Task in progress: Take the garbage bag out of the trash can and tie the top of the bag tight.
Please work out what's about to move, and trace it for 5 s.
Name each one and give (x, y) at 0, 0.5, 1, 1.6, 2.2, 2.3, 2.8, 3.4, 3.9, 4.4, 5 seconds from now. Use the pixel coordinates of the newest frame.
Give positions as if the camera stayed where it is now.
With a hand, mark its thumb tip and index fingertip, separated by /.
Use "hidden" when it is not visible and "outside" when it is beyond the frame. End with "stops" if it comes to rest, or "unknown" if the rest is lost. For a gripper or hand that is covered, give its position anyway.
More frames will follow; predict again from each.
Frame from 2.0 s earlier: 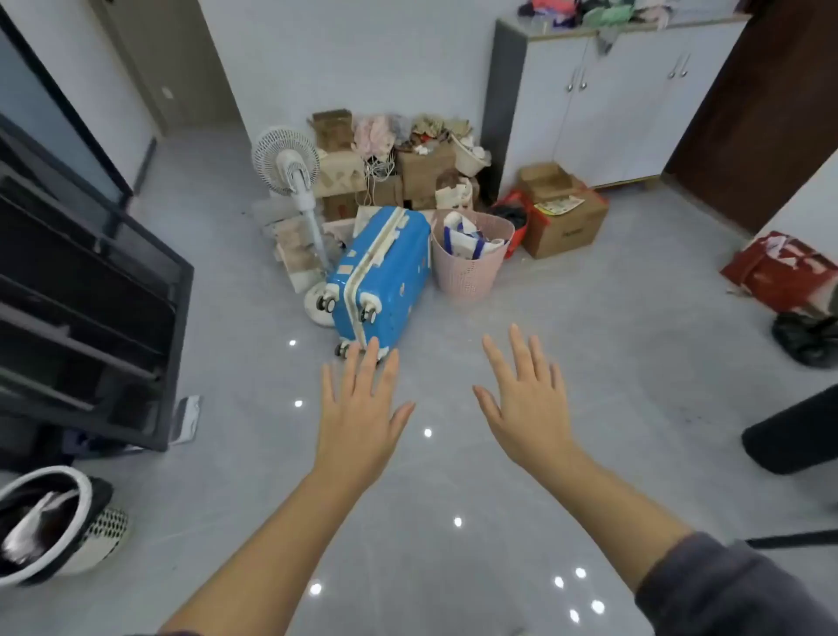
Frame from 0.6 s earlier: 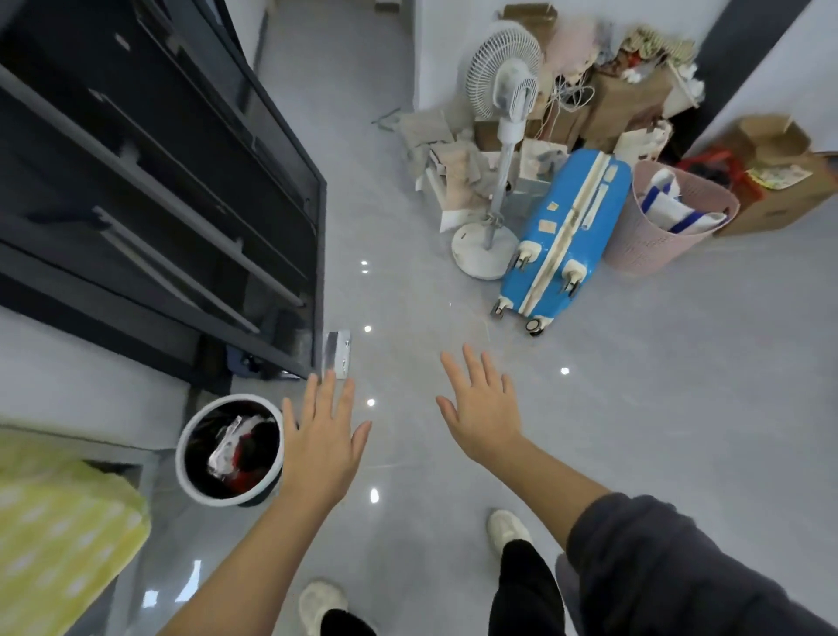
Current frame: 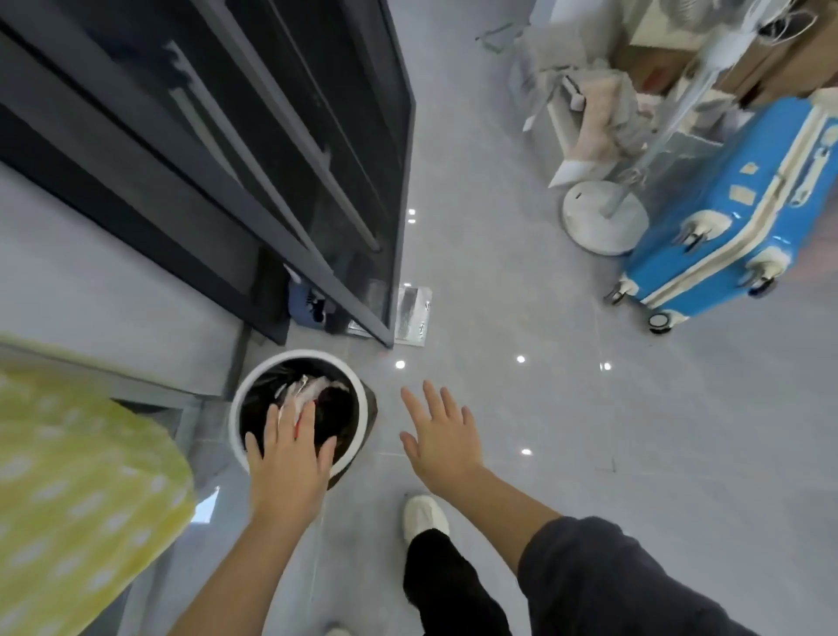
white plastic trash can rim ring: (299, 414) (298, 422) (328, 422) (344, 414) (472, 416) stops
black garbage bag with trash: (305, 413) (305, 413) (328, 426) stops
light green perforated trash can: (309, 422) (309, 422) (335, 418) (324, 446) stops
left hand: (329, 445)/(309, 410) (264, 431)/(236, 418) (268, 429)/(264, 426) (279, 415)/(284, 419) (424, 409)/(420, 402) (425, 415)/(422, 409) (427, 424)/(427, 420) (434, 433)/(429, 420) (388, 460)/(388, 447) (373, 473)/(381, 472) (318, 466)/(320, 461)
right hand: (404, 428)/(407, 385) (351, 409)/(354, 376) (387, 409)/(389, 390) (412, 399)/(413, 376) (516, 428)/(525, 421) (514, 430)/(522, 424) (508, 435)/(515, 428) (478, 424)/(486, 410) (401, 425)/(392, 426) (406, 428)/(398, 426) (383, 412)/(377, 416)

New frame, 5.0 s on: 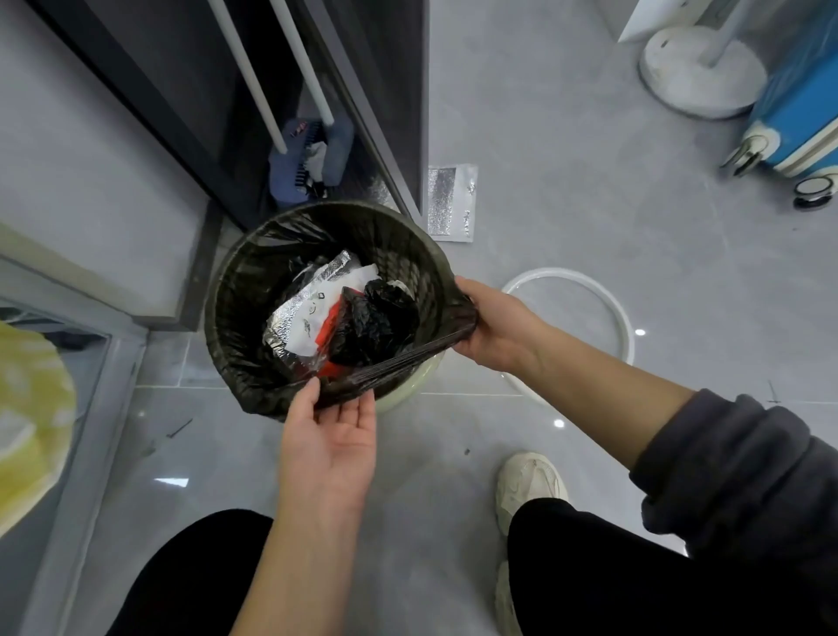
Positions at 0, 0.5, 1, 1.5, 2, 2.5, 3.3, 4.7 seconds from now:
black garbage bag with trash: (340, 315) (343, 315) (332, 308) (334, 302) (331, 306) (339, 335) (331, 331) (614, 228)
light green perforated trash can: (360, 344) (360, 344) (360, 344) (360, 344) (360, 344) (360, 344) (336, 328) (282, 330)
left hand: (328, 375)/(332, 366) (220, 378)/(214, 354) (156, 277)/(163, 302) (146, 236)/(145, 235) (216, 249)/(206, 269) (310, 248)/(323, 242) (230, 317)/(216, 304) (462, 178)/(484, 207)
right hand: (443, 285)/(434, 289) (457, 249)/(447, 252) (436, 215)/(441, 218) (437, 190)/(435, 201) (372, 224)/(408, 240) (334, 292)/(282, 269) (286, 246)/(291, 274) outside

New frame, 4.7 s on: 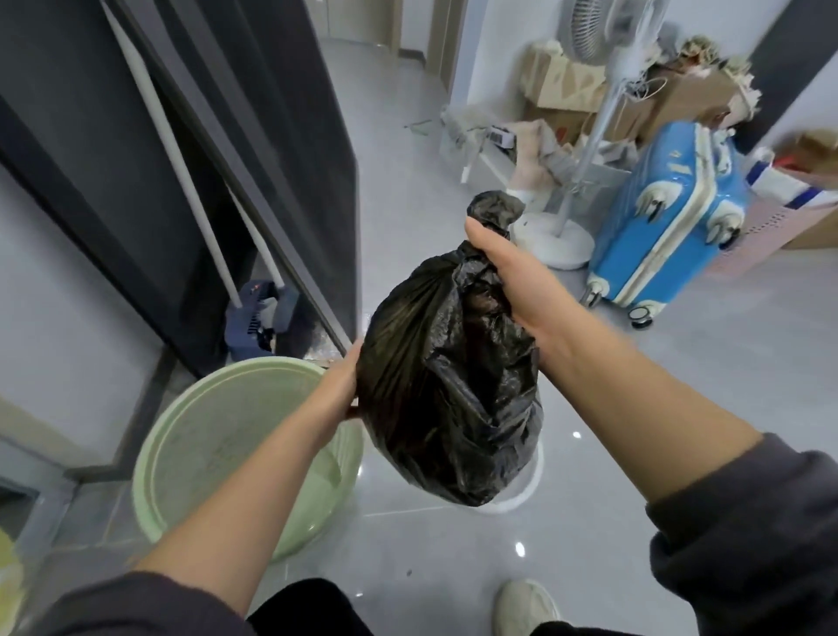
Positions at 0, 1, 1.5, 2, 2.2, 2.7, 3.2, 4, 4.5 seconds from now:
white plastic trash can rim ring: (487, 459) (480, 450) (479, 426) (429, 357) (367, 358) (262, 438) (257, 451) (237, 452) (203, 461)
black garbage bag with trash: (452, 374) (507, 454) (513, 449) (520, 440) (521, 441) (431, 468) (420, 463) (431, 448) (433, 434)
left hand: (377, 339)/(393, 356) (427, 441)/(415, 443) (435, 421)/(426, 422) (410, 359)/(396, 354) (330, 358)/(315, 362) (161, 471)/(162, 469) (147, 495)/(143, 505) (366, 424)/(357, 379) (429, 500)/(425, 408)
right hand: (463, 228)/(437, 257) (515, 385)/(499, 398) (530, 385)/(512, 398) (534, 363)/(526, 385) (525, 363)/(520, 383) (444, 383)/(442, 401) (415, 387)/(413, 405) (434, 379)/(434, 397) (449, 368)/(438, 387)

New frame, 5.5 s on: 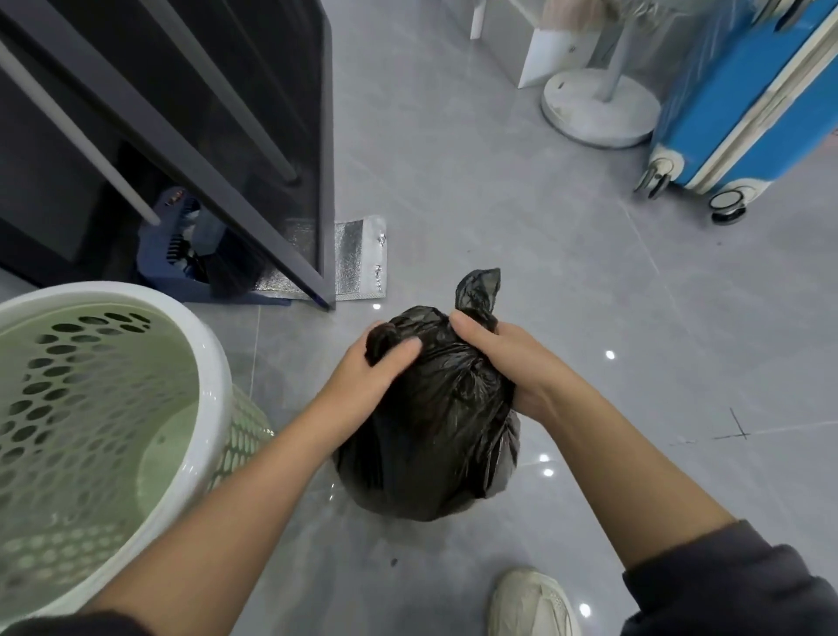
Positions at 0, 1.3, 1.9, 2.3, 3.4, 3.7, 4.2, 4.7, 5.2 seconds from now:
black garbage bag with trash: (429, 413) (444, 420) (396, 409) (419, 478) (424, 524) (423, 535) (425, 535) (428, 523) (398, 508)
left hand: (424, 344)/(420, 327) (457, 336)/(470, 341) (464, 317)/(445, 329) (448, 340)/(429, 354) (423, 352)/(432, 340) (427, 396)/(426, 394) (390, 428)/(460, 379) (387, 418)/(380, 433) (412, 425)/(391, 430)
right hand: (445, 318)/(437, 338) (482, 300)/(462, 296) (439, 351)/(422, 347) (421, 389)/(407, 391) (386, 433)/(408, 463) (384, 465)/(379, 429) (405, 459)/(404, 449) (398, 446)/(407, 449) (409, 447)/(416, 432)

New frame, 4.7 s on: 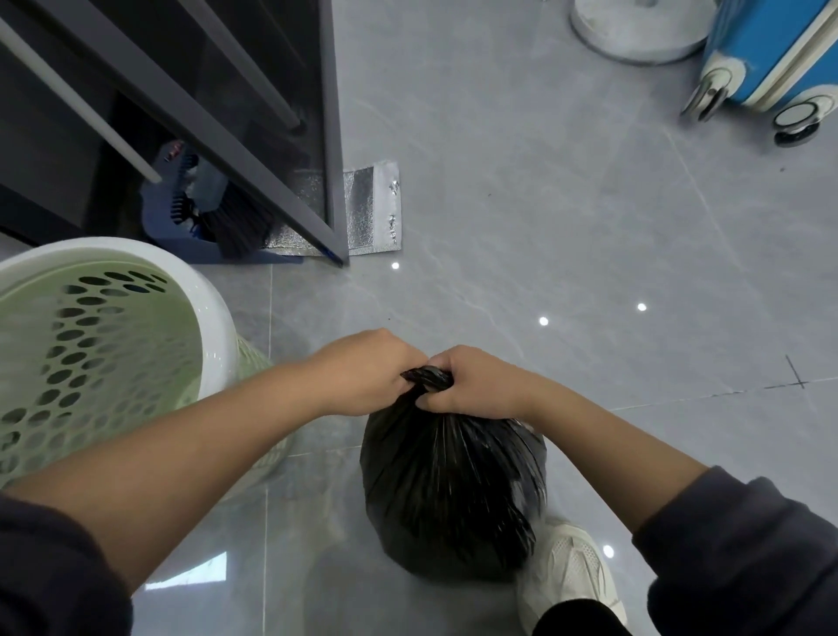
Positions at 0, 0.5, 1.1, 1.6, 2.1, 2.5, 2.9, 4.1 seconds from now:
black garbage bag with trash: (453, 479) (422, 464) (437, 454) (458, 405) (455, 409) (434, 419) (442, 424) (416, 397)
left hand: (406, 374)/(399, 389) (433, 381)/(411, 386) (444, 364)/(423, 381) (437, 343)/(408, 366) (424, 319)/(407, 347) (425, 302)/(401, 338) (414, 306)/(391, 338) (398, 304)/(384, 328)
right hand: (419, 402)/(429, 405) (432, 403)/(438, 387) (442, 383)/(459, 381) (438, 360)/(466, 361) (418, 352)/(464, 355) (414, 355)/(442, 357) (397, 351)/(418, 307) (398, 346)/(435, 345)

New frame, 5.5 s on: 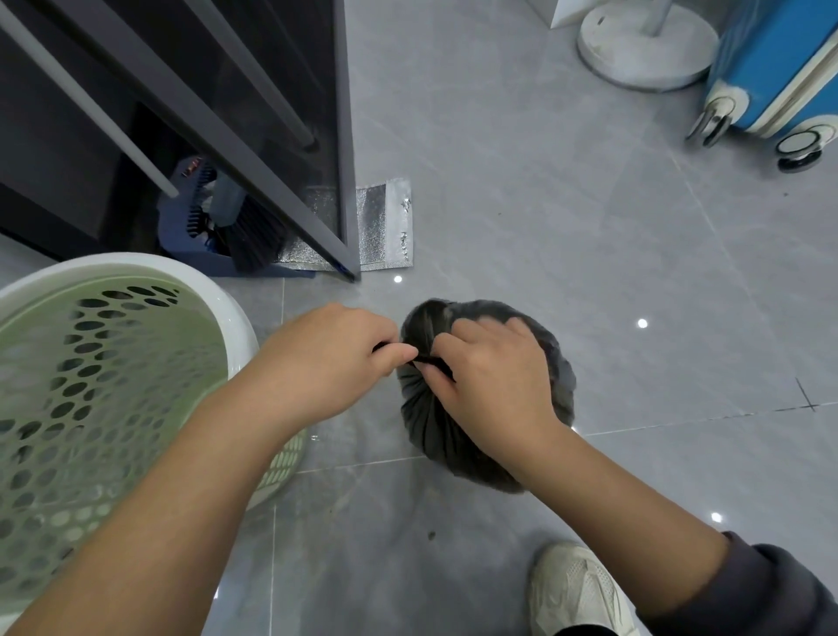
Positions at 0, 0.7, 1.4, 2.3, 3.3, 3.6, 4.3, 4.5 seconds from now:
black garbage bag with trash: (478, 397) (456, 405) (435, 420) (431, 412) (438, 391) (419, 387) (437, 379) (439, 374)
left hand: (416, 337)/(383, 363) (403, 345)/(371, 367) (390, 334)/(381, 362) (394, 323)/(377, 353) (380, 314)/(352, 357) (390, 300)/(368, 341) (385, 338)/(380, 365) (422, 377)/(402, 388)
right hand: (426, 357)/(449, 366) (416, 374)/(441, 370) (418, 357)/(430, 359) (436, 348)/(451, 355) (445, 338)/(457, 340) (442, 315)/(449, 303) (438, 324)/(442, 331) (439, 324)/(454, 344)

